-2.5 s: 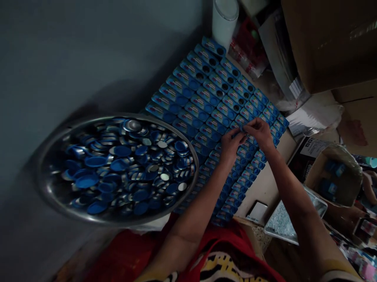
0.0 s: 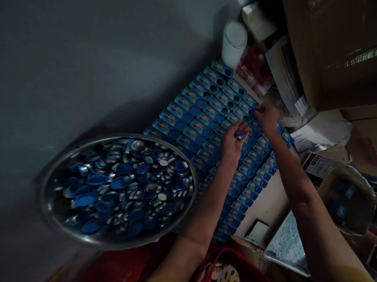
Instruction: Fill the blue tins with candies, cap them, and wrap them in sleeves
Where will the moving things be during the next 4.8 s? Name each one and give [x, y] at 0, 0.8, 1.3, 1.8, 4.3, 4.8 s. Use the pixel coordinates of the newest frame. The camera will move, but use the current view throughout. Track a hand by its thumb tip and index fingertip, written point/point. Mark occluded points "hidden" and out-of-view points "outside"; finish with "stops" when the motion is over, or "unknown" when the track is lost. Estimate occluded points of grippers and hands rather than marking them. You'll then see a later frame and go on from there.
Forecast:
round steel bowl of blue tins: [120, 191] [120, 191] [120, 191] [120, 191] [271, 163] [271, 168]
small handful of blue tins: [239, 134] [239, 137] [232, 141] [231, 142] hidden [214, 131]
left hand: [236, 123]/[240, 122] [229, 124]/[240, 123] [224, 127]/[231, 126] [220, 126]/[228, 122] [237, 141]/[231, 145] [201, 106]/[221, 108]
right hand: [256, 113]/[254, 111] [240, 136]/[237, 136] [250, 116]/[249, 115] [244, 112]/[250, 111] [299, 171]/[297, 164] [215, 134]/[207, 132]

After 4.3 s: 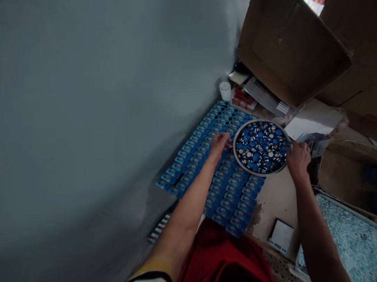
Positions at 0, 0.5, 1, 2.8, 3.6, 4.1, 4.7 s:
handful of blue and silver tins: hidden hidden hidden hidden [253, 135] [251, 138] [215, 131]
left hand: [228, 132]/[227, 137] [207, 119]/[217, 117] [221, 106]/[223, 104] [220, 102]/[219, 101] [251, 128]/[254, 129] [252, 130]/[253, 128] [213, 122]/[215, 123]
right hand: [285, 146]/[285, 144] [215, 131]/[211, 132] [237, 108]/[235, 108] [277, 123]/[276, 125] [255, 136]/[251, 133] [251, 137]/[247, 131] [235, 115]/[234, 113]

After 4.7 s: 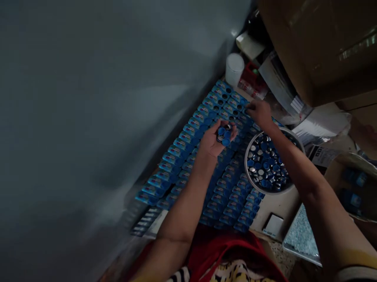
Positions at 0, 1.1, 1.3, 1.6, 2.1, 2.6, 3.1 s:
handful of blue and silver tins: [224, 134] [226, 127] [225, 127] [221, 129] [217, 119] [218, 123] [208, 113]
left hand: [221, 121]/[226, 124] [218, 111]/[228, 111] [220, 112]/[230, 114] [212, 115]/[225, 115] [205, 108]/[217, 104] [212, 112]/[219, 107] [198, 103]/[206, 96]
right hand: [249, 111]/[247, 108] [224, 111]/[224, 113] [225, 121]/[223, 124] [241, 106]/[239, 105] [236, 111]/[236, 104] [223, 119]/[221, 120] [232, 118]/[232, 112]

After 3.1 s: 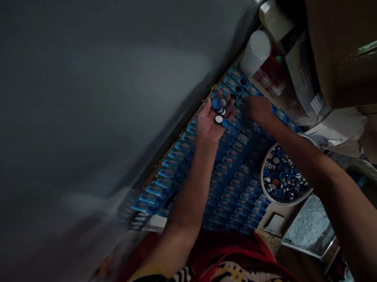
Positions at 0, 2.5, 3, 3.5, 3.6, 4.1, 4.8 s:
handful of blue and silver tins: [220, 112] [218, 114] [214, 116] [216, 114] [219, 119] [226, 122] [211, 122]
left hand: [208, 99]/[219, 91] [214, 99]/[222, 96] [209, 101]/[217, 98] [205, 95]/[219, 93] [208, 98]/[222, 96] [220, 108]/[229, 106] [211, 114]/[211, 98]
right hand: [244, 117]/[244, 111] [227, 92]/[230, 100] [246, 95]/[243, 92] [240, 90]/[247, 85] [239, 90]/[244, 87] [228, 116]/[225, 113] [234, 98]/[236, 88]

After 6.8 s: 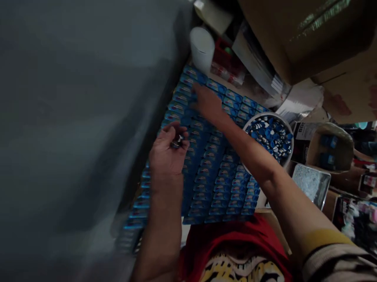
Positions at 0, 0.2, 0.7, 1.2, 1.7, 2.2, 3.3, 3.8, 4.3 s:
round steel bowl of blue tins: [267, 143] [267, 143] [267, 143] [271, 134] [263, 139] [258, 138] [282, 58] [283, 54] [283, 52]
handful of blue and silver tins: [177, 141] [219, 135] hidden hidden hidden hidden hidden hidden hidden
left hand: [171, 127]/[175, 124] [219, 127]/[219, 127] [158, 153]/[143, 145] [223, 239]/[220, 232] [197, 254]/[190, 247] [193, 223]/[185, 216] unknown
right hand: [179, 105]/[193, 97] [234, 113]/[237, 116] [293, 162]/[287, 167] [274, 158]/[272, 151] [266, 163]/[268, 158] [267, 164]/[269, 162] [276, 86]/[278, 81] [283, 80]/[282, 80] [280, 90]/[278, 92]

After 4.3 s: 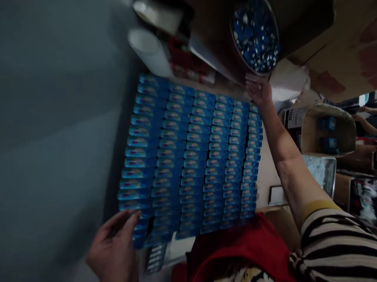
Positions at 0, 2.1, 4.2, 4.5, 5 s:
right hand: [257, 78]/[256, 80] [279, 219]/[280, 217] [279, 138]/[272, 127] [288, 171]/[278, 166] [292, 175]/[286, 169]

